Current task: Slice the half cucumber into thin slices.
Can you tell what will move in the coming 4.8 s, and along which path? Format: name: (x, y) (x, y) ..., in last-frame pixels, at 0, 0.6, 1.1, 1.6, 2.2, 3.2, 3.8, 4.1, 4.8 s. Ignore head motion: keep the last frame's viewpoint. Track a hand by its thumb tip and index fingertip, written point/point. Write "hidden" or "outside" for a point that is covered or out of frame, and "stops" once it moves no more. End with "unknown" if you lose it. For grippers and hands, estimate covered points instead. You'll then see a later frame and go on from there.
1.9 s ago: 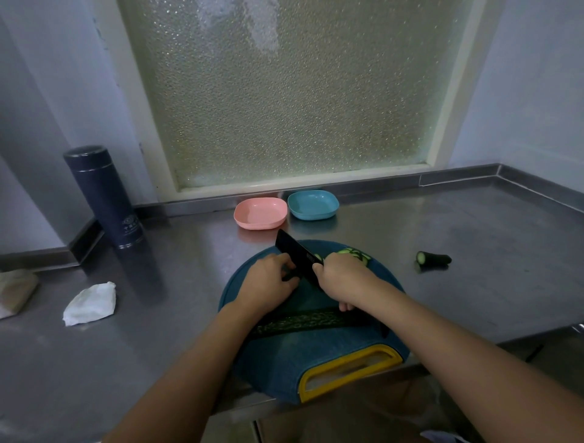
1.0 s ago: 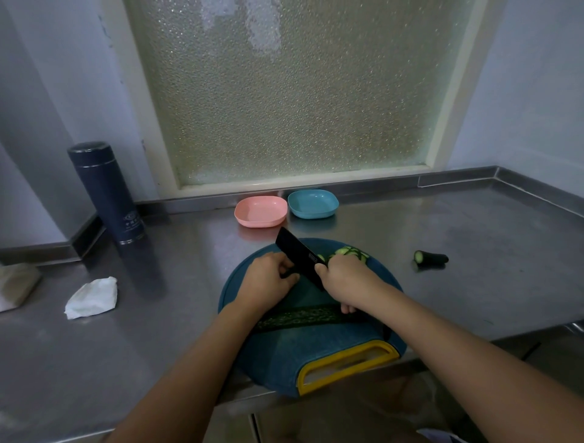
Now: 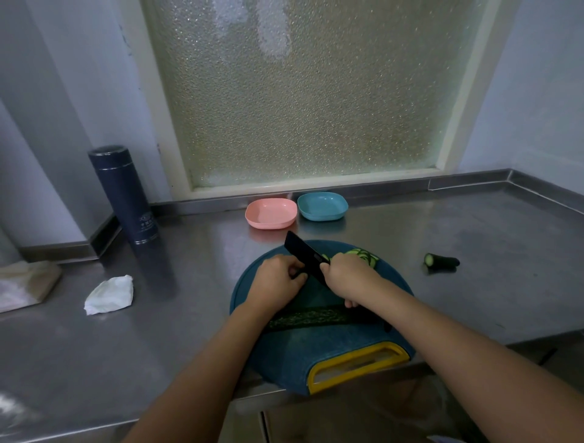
right hand: (327, 267)/(337, 278) (325, 261)/(337, 279) (329, 264)/(340, 285) (324, 262)/(337, 283) (327, 264)/(339, 284) (325, 267)/(336, 287) (322, 266)/(332, 286) (318, 270)/(329, 287) (323, 266)/(333, 284)

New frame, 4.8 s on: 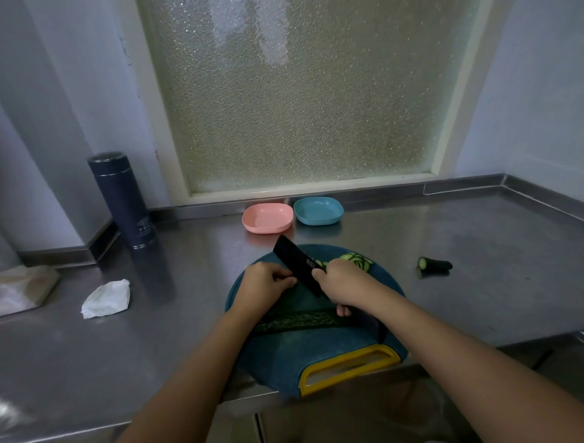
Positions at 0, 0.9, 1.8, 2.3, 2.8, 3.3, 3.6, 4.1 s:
black kitchen knife: (298, 261) (298, 261) (300, 266) (293, 264) (289, 268) (295, 265) (295, 264) (291, 267)
right hand: (317, 269)/(327, 287) (317, 269)/(327, 288) (318, 273)/(332, 291) (312, 273)/(326, 295) (306, 276)/(322, 296) (312, 275)/(327, 298) (313, 274)/(328, 297) (307, 275)/(323, 295)

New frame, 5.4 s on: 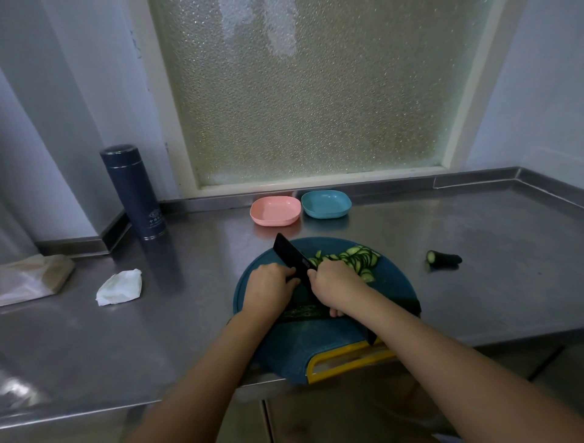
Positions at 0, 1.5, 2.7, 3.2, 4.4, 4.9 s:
left hand: (298, 273)/(297, 262) (297, 274)/(296, 268) (292, 275)/(291, 271) (291, 275)/(290, 269) (288, 278)/(290, 269) (288, 279)/(289, 274)
right hand: (314, 282)/(324, 292) (314, 274)/(326, 291) (311, 272)/(327, 292) (313, 268)/(323, 291) (311, 268)/(322, 288) (310, 273)/(323, 294)

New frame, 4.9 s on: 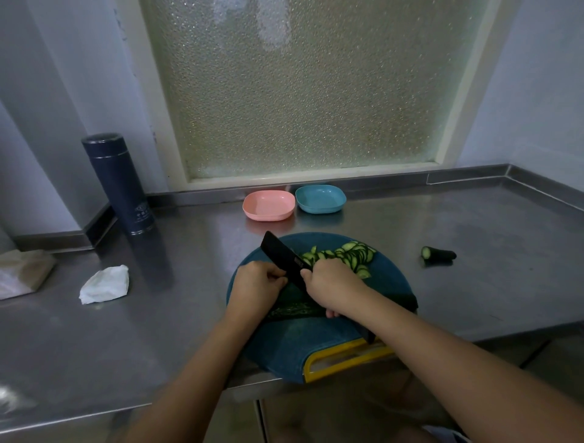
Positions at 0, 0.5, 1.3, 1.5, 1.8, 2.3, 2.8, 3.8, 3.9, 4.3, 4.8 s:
left hand: (284, 275)/(284, 270) (284, 273)/(283, 272) (283, 278)/(281, 270) (285, 276)/(282, 272) (283, 276)/(281, 275) (280, 282)/(282, 268) (279, 280)/(279, 269) (280, 281)/(280, 275) (280, 282)/(280, 275) (281, 283)/(279, 281) (281, 282)/(280, 280)

